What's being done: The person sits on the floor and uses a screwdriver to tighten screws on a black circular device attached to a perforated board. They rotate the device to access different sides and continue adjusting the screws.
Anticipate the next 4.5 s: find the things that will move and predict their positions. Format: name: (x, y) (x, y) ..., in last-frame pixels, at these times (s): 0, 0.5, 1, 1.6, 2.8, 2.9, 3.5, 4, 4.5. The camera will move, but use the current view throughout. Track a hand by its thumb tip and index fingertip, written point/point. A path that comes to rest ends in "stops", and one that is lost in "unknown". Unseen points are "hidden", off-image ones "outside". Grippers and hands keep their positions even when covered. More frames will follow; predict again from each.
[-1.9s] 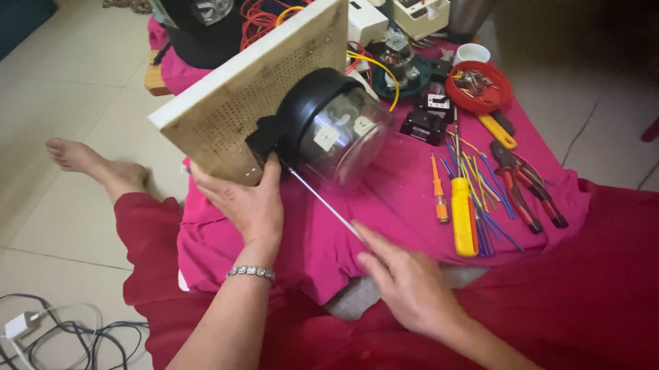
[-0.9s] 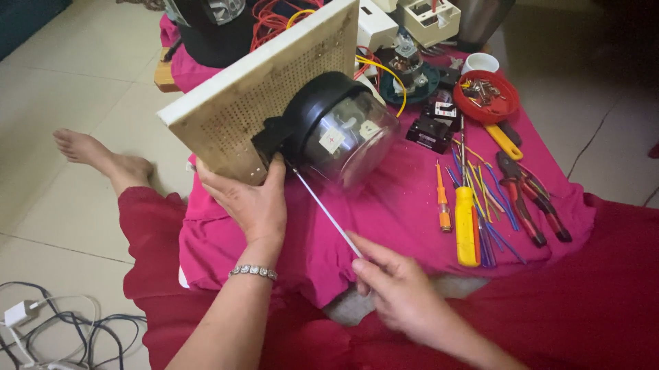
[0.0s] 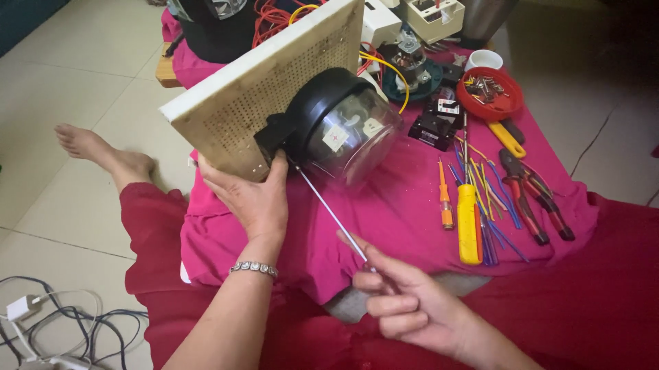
right hand: (377, 253)/(371, 269) (379, 254)/(353, 235) (374, 257)/(350, 236) (362, 264)/(335, 244) (374, 254)/(348, 235) (378, 255)/(354, 241) (376, 253)/(382, 282) (366, 263)/(361, 226) (357, 270)/(347, 235)

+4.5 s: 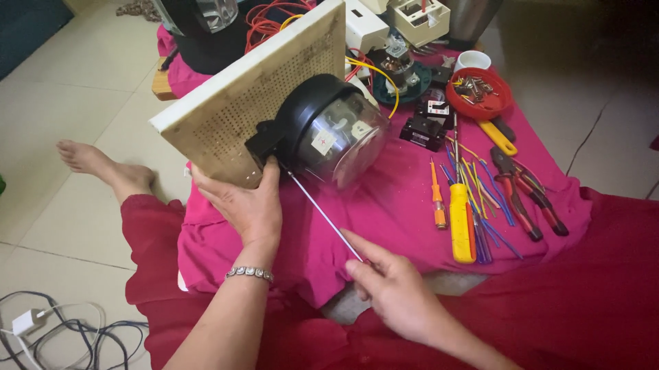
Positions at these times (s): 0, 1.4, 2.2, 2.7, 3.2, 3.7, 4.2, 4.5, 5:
long red-handled screwdriver: (347, 243) (360, 229) (398, 192) (413, 193) stops
perforated board with black round meter: (279, 106) (282, 108) (286, 97) (291, 92) stops
left hand: (273, 163)/(193, 159) (275, 164)/(197, 157) (265, 145)/(200, 135) (377, 172)/(327, 100) (362, 164)/(363, 91) (367, 168)/(350, 85) (368, 168)/(370, 98) stops
right hand: (352, 269)/(342, 235) (371, 257)/(361, 223) (385, 192)/(389, 184) (410, 208)/(401, 195) (421, 216)/(407, 202) (421, 213)/(406, 199) (424, 202)/(401, 185) (416, 211)/(416, 192) (421, 205)/(404, 184)

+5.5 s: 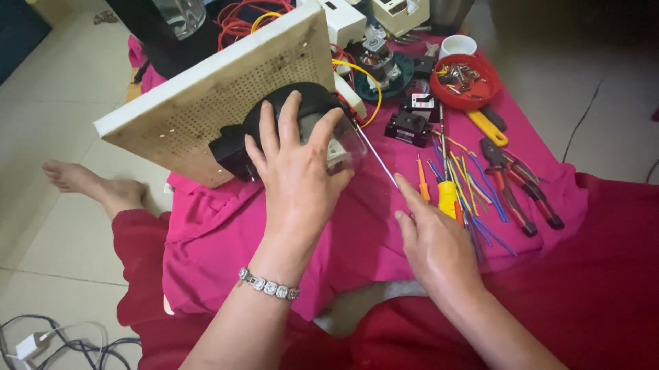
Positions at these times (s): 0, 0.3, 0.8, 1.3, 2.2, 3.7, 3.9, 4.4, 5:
long red-handled screwdriver: (394, 183) (416, 191) (406, 177) (391, 113) (383, 127) (416, 198) (418, 219) (417, 224) (420, 225)
perforated board with black round meter: (248, 107) (243, 106) (252, 103) (246, 110) (256, 106) (259, 127) stops
left hand: (343, 175)/(338, 109) (340, 172)/(331, 105) (346, 162)/(315, 86) (345, 178)/(263, 121) (347, 174)/(272, 113) (357, 173)/(349, 135) (364, 187)/(352, 140) (368, 187)/(344, 117) (368, 169)/(342, 130)
right hand: (404, 220)/(403, 177) (407, 222)/(424, 196) (407, 201)/(406, 177) (376, 128)/(368, 115) (373, 135)/(359, 136) (417, 228)/(416, 199) (423, 258)/(420, 214) (424, 255)/(419, 217) (427, 250)/(419, 216)

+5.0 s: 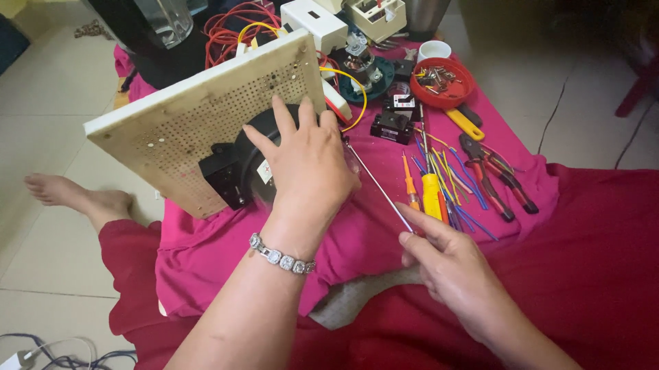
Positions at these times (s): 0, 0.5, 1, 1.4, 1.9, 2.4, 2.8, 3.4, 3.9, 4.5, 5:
long red-handled screwdriver: (401, 217) (401, 214) (396, 209) (393, 209) (396, 208) (393, 209) (394, 211) (393, 207) (394, 204) (393, 210) (387, 210)
perforated board with black round meter: (237, 127) (236, 128) (235, 124) (233, 125) (231, 130) stops
left hand: (349, 166)/(322, 129) (352, 167)/(334, 109) (350, 172)/(331, 128) (347, 176)/(333, 138) (345, 180)/(331, 137) (343, 179)/(329, 135) (342, 172)/(328, 136) (341, 173)/(326, 136) stops
right hand: (407, 240)/(400, 208) (409, 245)/(403, 209) (418, 215)/(403, 212) (399, 226)/(390, 208) (397, 231)/(394, 204) (398, 226)/(387, 203) (390, 234)/(384, 192) (392, 219)/(377, 195) (399, 219)/(388, 199) (391, 224)/(382, 211) (390, 220)/(366, 207)

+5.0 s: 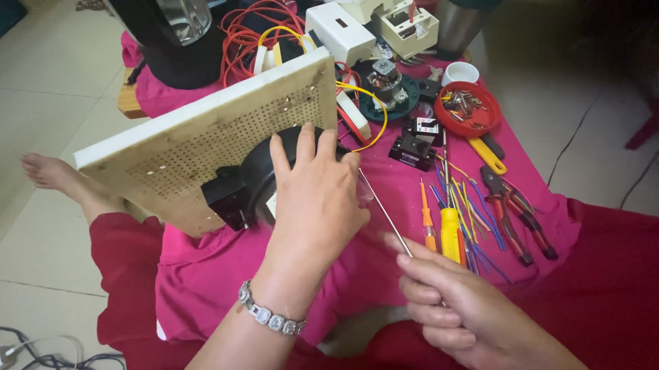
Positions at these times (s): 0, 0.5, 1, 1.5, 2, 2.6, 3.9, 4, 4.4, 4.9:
long red-handled screwdriver: (406, 247) (410, 246) (413, 247) (417, 246) (416, 256) (416, 251) (420, 253) (419, 254) (422, 252) (415, 255)
right hand: (410, 260)/(382, 238) (404, 269)/(412, 241) (419, 269)/(402, 241) (433, 256)/(408, 227) (435, 255)/(400, 238) (426, 266)/(412, 237) (423, 279)/(413, 232) (414, 272)/(409, 231) (423, 273)/(416, 236) (420, 274)/(406, 236)

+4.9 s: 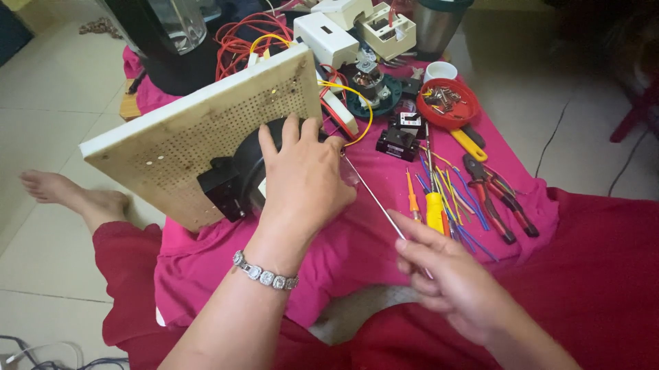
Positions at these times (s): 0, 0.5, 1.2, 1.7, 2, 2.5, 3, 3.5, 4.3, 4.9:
right hand: (403, 247)/(391, 217) (418, 238)/(397, 218) (402, 249)/(394, 216) (420, 237)/(392, 224) (406, 251)/(400, 217) (406, 250)/(400, 217) (412, 243)/(391, 219) (415, 239)/(395, 219) (408, 246)/(404, 221) (403, 252)/(394, 218)

